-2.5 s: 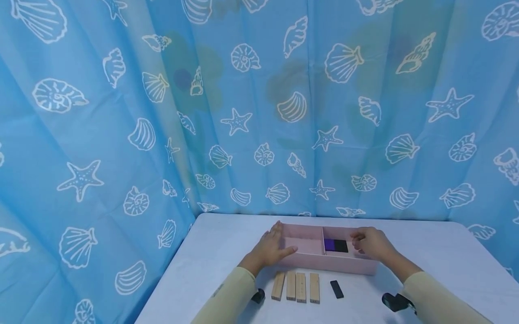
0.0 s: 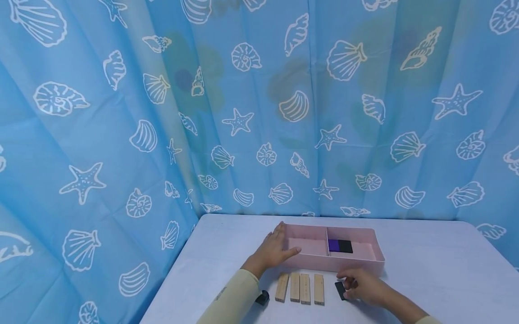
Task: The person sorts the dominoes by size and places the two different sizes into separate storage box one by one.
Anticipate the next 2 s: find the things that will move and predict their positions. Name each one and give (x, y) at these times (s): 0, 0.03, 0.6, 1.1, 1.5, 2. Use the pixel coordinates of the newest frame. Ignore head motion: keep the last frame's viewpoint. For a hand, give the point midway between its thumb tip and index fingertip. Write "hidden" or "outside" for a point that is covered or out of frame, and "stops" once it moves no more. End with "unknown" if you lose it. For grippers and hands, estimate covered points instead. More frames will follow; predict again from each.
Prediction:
small black domino: (341, 291) (341, 291) (342, 290) (341, 292) (342, 284) (351, 261)
right hand: (340, 283) (340, 283) (341, 284) (341, 284) (342, 274) (352, 253)

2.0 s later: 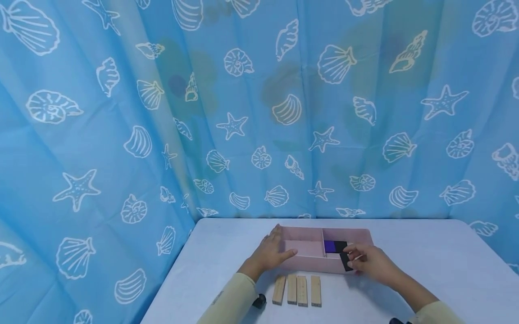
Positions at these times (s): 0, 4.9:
small black domino: (346, 261) (351, 247)
right hand: (347, 254) (356, 233)

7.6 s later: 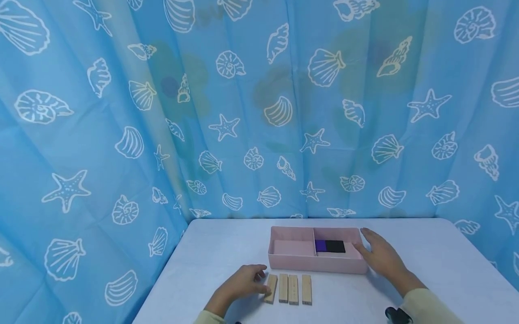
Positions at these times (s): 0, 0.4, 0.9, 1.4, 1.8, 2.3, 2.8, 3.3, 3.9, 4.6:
large wooden domino block: (270, 288) (270, 288) (270, 288) (270, 288) (271, 289) (273, 290) (274, 287) (272, 273) (276, 259) (283, 245)
left hand: (273, 274) (274, 279) (276, 281) (276, 281) (278, 280) (280, 278) (278, 274) (277, 263) (280, 250) (286, 237)

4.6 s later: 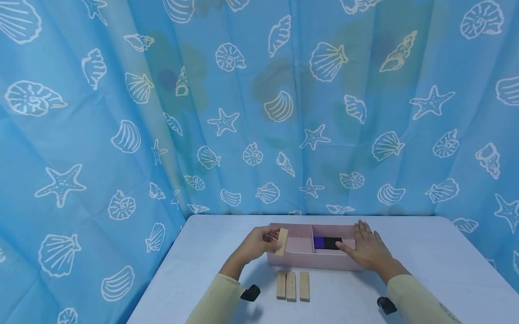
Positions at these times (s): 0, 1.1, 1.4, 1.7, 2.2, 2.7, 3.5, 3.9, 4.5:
large wooden domino block: (281, 242) (294, 236) (298, 236) (299, 238) (304, 243) (305, 244) stops
left hand: (285, 234) (297, 229) (300, 230) (302, 233) (305, 238) (307, 241) (309, 241) (310, 242) (306, 238)

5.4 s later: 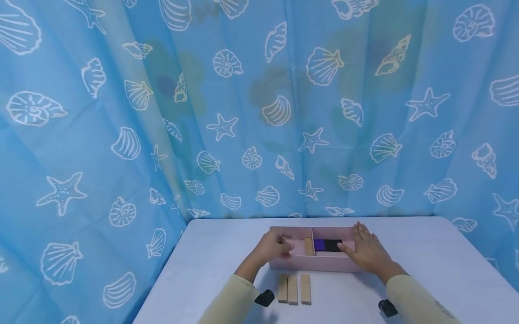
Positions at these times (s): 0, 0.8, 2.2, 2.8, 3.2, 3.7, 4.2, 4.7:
large wooden domino block: (282, 288) (282, 288) (280, 284) (280, 268) (282, 251) (291, 239) (294, 238) (297, 242)
left hand: (294, 238) (286, 276) (283, 272) (282, 258) (283, 243) (293, 233) (297, 233) (300, 239)

